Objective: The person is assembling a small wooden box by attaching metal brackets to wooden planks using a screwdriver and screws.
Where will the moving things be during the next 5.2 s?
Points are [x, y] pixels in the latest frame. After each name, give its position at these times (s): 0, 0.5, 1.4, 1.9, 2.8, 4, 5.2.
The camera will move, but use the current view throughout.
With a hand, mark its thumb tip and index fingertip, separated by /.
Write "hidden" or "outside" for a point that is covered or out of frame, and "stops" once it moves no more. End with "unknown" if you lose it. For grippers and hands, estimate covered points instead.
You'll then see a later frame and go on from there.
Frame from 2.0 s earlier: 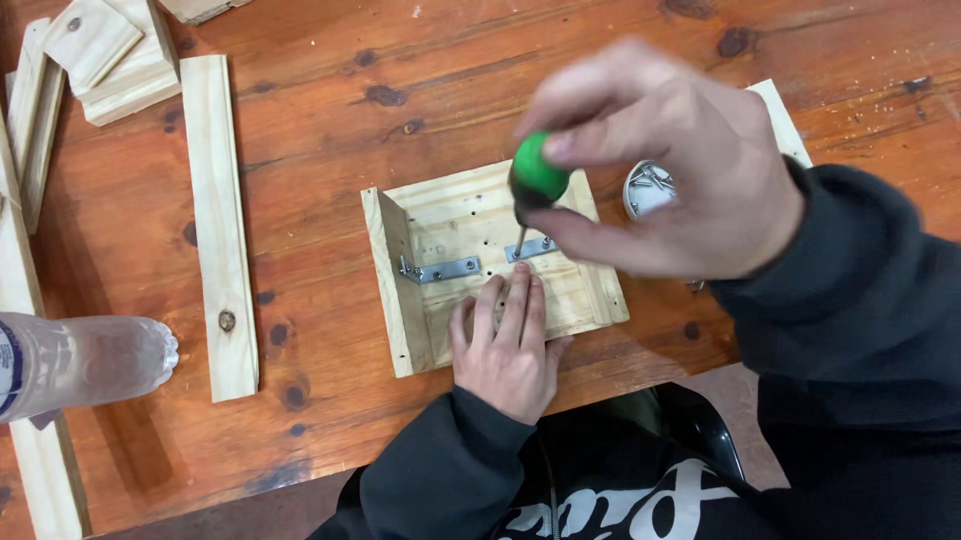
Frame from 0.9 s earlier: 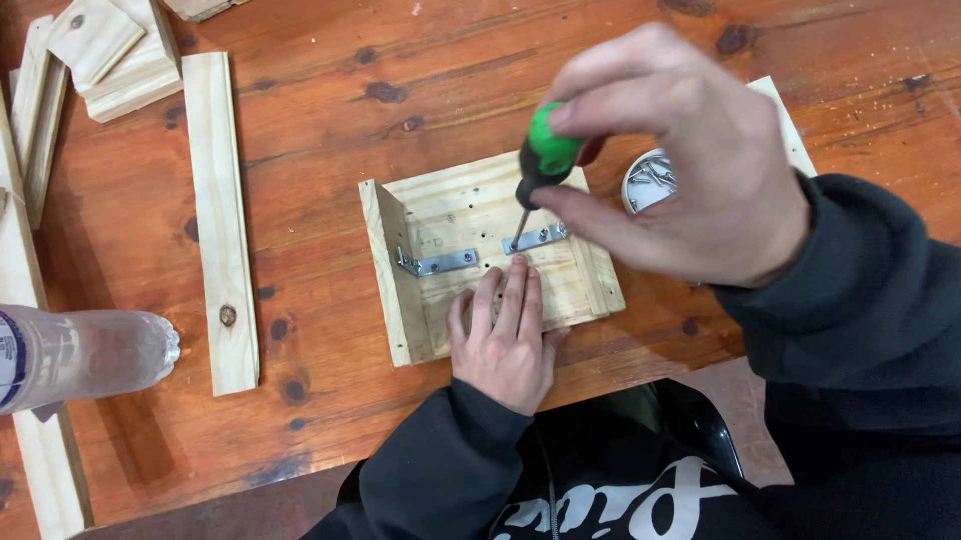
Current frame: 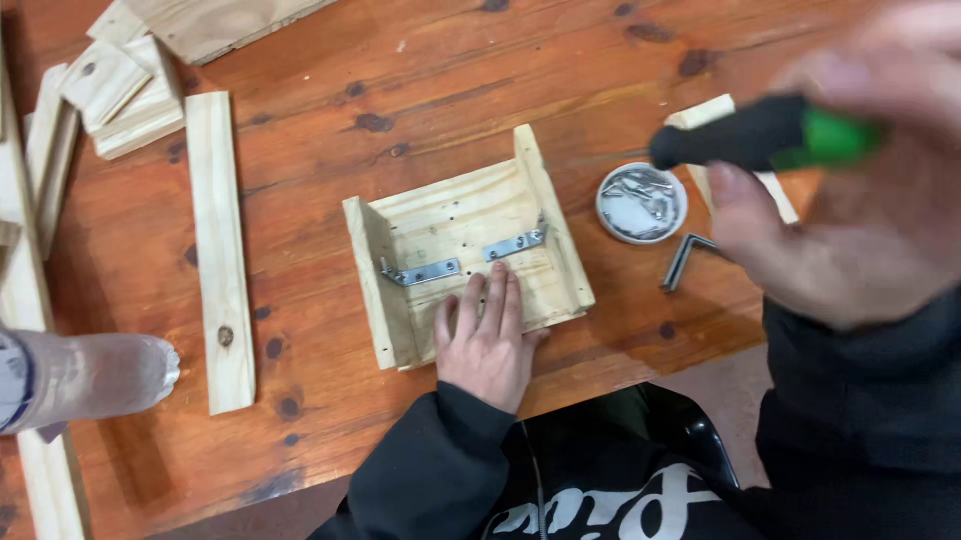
green and black screwdriver: [706, 143] [606, 247] [592, 249] stops
short wooden plank: [731, 158] [731, 158] [731, 158] [739, 172] [550, 353] [517, 365] [557, 357]
metal L-bracket: [688, 243] [688, 243] [688, 243] [688, 243] [688, 243] [656, 349] [569, 352]
left hand: [543, 321]/[510, 275] [545, 319]/[513, 265] [534, 290]/[507, 242] [537, 287]/[506, 238] [550, 380]/[538, 333] [510, 410]/[497, 349] [543, 366]/[524, 340]
right hand: [715, 154]/[821, 77] [613, 281]/[634, 285] [733, 243]/[772, 243] [742, 217]/[798, 179] [655, 315]/[666, 285] [694, 293]/[698, 301] [595, 359]/[585, 338]

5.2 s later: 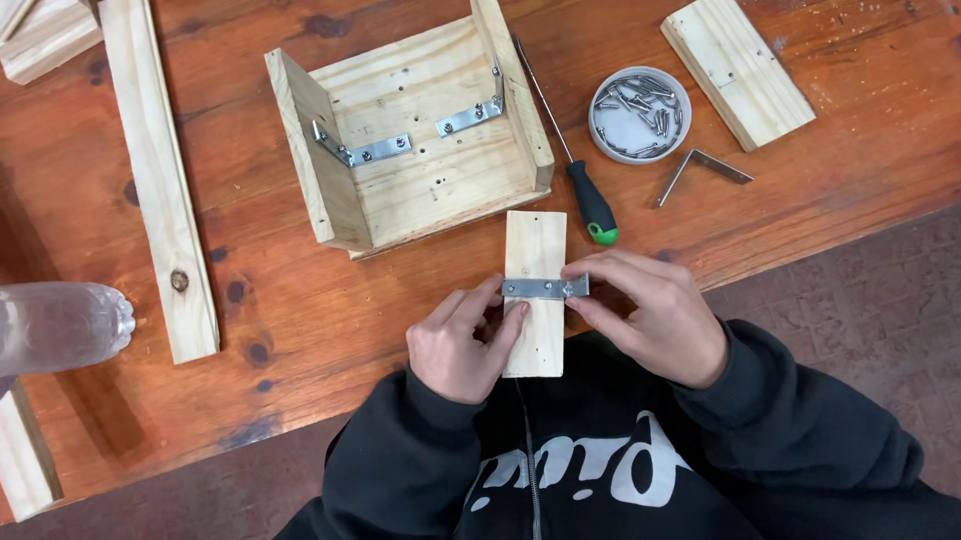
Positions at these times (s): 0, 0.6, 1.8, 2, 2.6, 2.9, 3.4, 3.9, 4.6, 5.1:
left hand: [519, 304]/[499, 277] [530, 304]/[503, 274] [511, 302]/[505, 284] [511, 301]/[505, 284] [511, 302]/[505, 285] [512, 302]/[503, 283] [499, 291]/[484, 269] [494, 256]/[489, 248] [544, 280]/[547, 273] [536, 286]/[525, 270]
right hand: [574, 295]/[562, 273] [576, 287]/[564, 267] [581, 278]/[568, 256] [583, 279]/[569, 257] [580, 281]/[566, 257] [580, 282]/[568, 255] [681, 168]/[683, 152] [648, 139]/[654, 146] [554, 283]/[556, 259] [571, 277]/[551, 222]

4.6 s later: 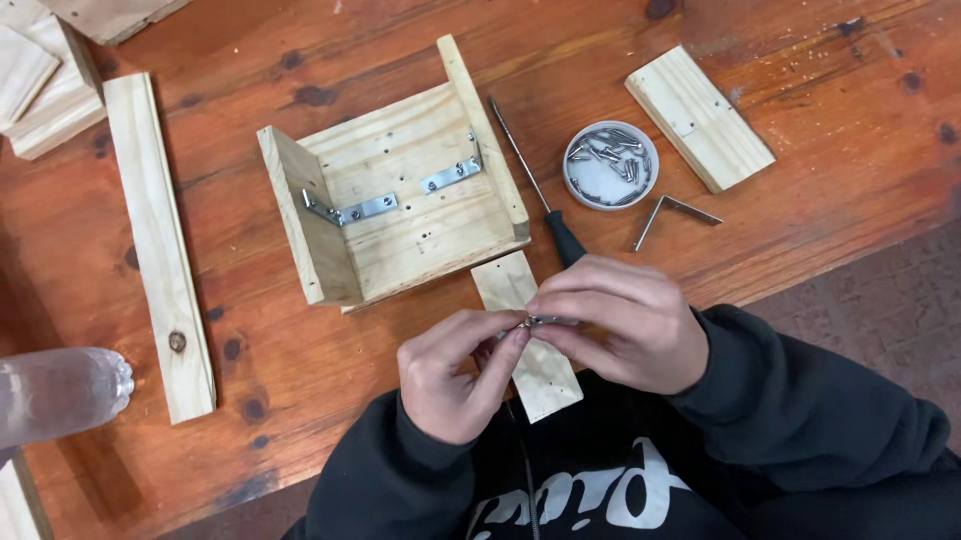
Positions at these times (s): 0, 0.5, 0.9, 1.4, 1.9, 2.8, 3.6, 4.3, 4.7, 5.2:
green and black screwdriver: [553, 219] [553, 219] [553, 219] [553, 219] [553, 219] [682, 276] [594, 308] [598, 287] [600, 282] [606, 272]
right hand: [532, 332]/[532, 309] [553, 320]/[529, 271] [554, 314]/[515, 275] [552, 320]/[508, 288] [582, 257]/[579, 227] [727, 333]/[814, 192] [593, 336]/[626, 284] [578, 316]/[618, 241] [574, 317]/[626, 228] [613, 280]/[630, 176]

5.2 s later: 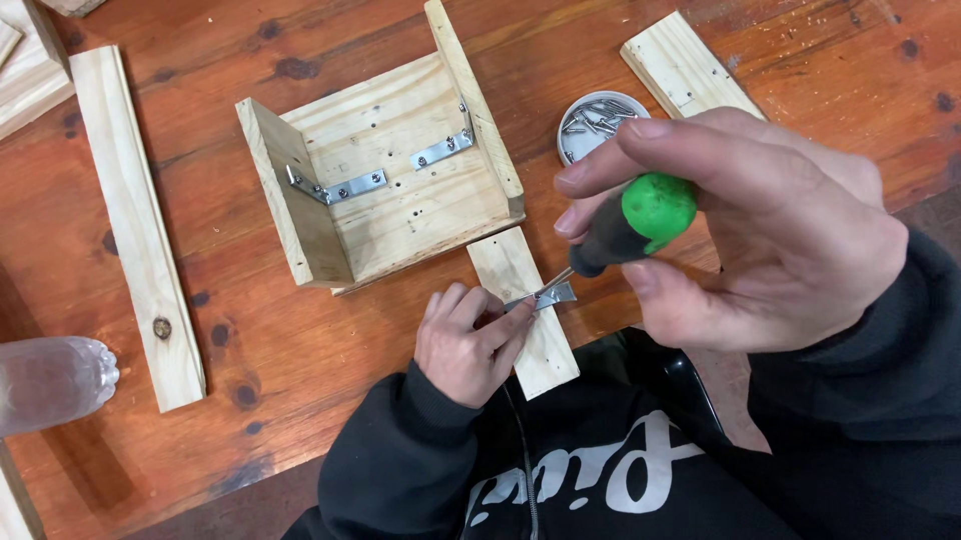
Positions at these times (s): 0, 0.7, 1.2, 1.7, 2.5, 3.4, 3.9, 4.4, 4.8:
green and black screwdriver: [610, 240] [579, 289] [571, 275] [569, 314] [569, 296] [583, 280] [597, 302] [719, 221] [612, 241]
short wooden plank: [522, 314] [522, 313] [522, 312] [522, 313] [522, 313] [523, 312] [521, 313] [523, 311] [546, 304]
left hand: [530, 312]/[531, 303] [530, 312]/[531, 303] [530, 315]/[531, 301] [529, 314]/[531, 304] [529, 316]/[530, 302] [530, 312]/[527, 299] [531, 315]/[526, 298] [515, 333]/[483, 289] [534, 327]/[511, 290]
right hand: [615, 251]/[635, 135] [632, 351]/[587, 250] [586, 313]/[607, 260] [581, 318]/[587, 306] [570, 330]/[573, 288] [588, 297]/[589, 263] [560, 326]/[584, 299] [691, 243]/[838, 173] [609, 266]/[652, 291]

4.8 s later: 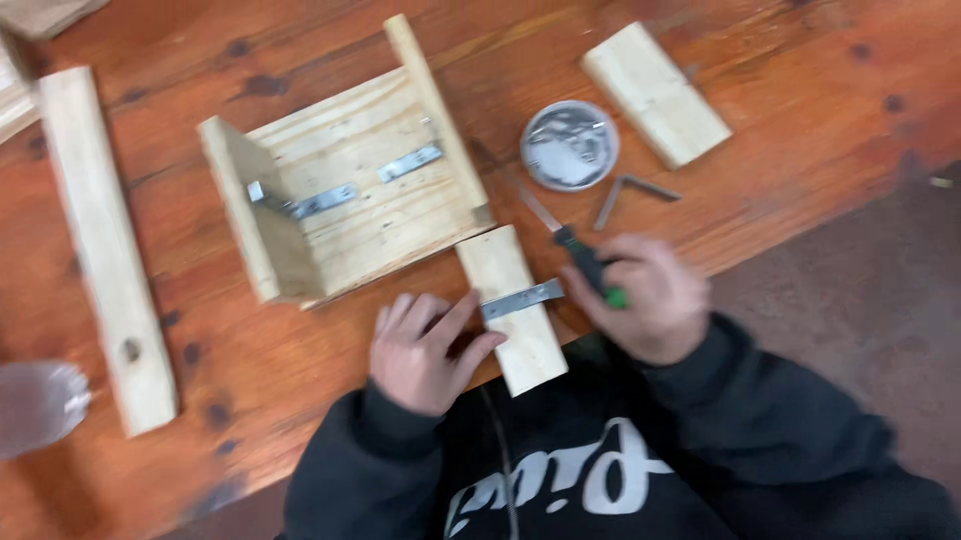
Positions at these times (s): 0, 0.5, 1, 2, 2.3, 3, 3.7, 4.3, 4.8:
green and black screwdriver: [571, 245] [548, 245] [531, 228] [531, 228] [531, 228] [547, 240] [673, 214] [594, 241] [568, 234]
left hand: [502, 332]/[478, 297] [510, 334]/[482, 300] [510, 334]/[484, 305] [505, 323]/[482, 306] [504, 323]/[481, 306] [498, 326]/[489, 312] [496, 307]/[485, 303] stops
right hand: [570, 269]/[611, 292] [543, 270]/[575, 263] [572, 165]/[582, 159] [492, 295]/[503, 307] [499, 294]/[496, 307] [573, 286]/[571, 253] [727, 212]/[756, 141] [569, 269]/[675, 171] [554, 265]/[636, 175]

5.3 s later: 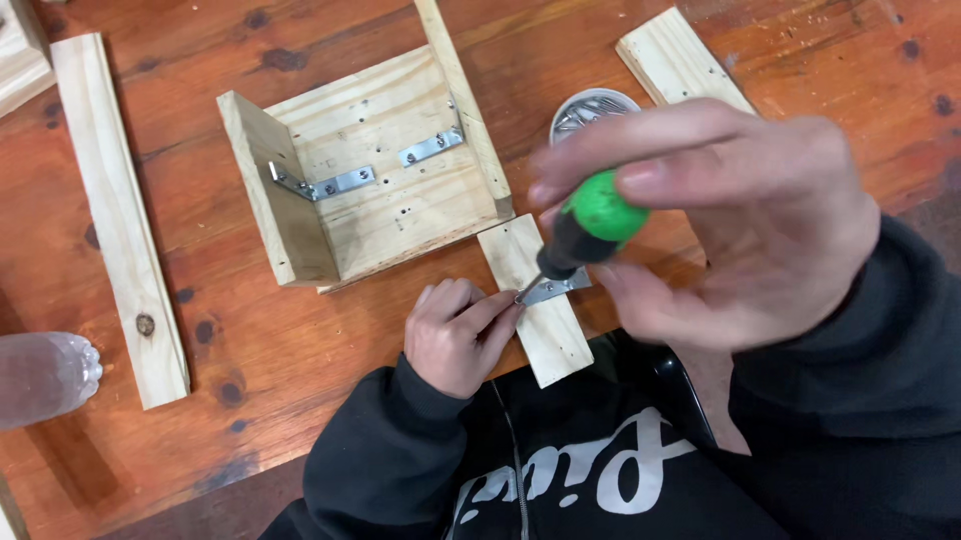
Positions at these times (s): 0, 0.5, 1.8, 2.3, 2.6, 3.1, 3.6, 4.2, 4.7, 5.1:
green and black screwdriver: [574, 243] [559, 213] [573, 261] [578, 255] [562, 246] [564, 248] [556, 281] [544, 270] [523, 271] [539, 274]
metal L-bracket: [556, 287] [557, 289] [539, 294] [545, 290] [542, 292] [532, 296] [527, 299] [545, 292] [558, 285] hidden
right hand: [592, 272]/[621, 181] [574, 226]/[610, 125] [556, 303]/[585, 240] [565, 278]/[579, 192] [548, 284]/[570, 195] [532, 286]/[589, 194] [530, 316]/[565, 242] [535, 307]/[565, 224] [523, 308]/[524, 226] [507, 266]/[636, 294]

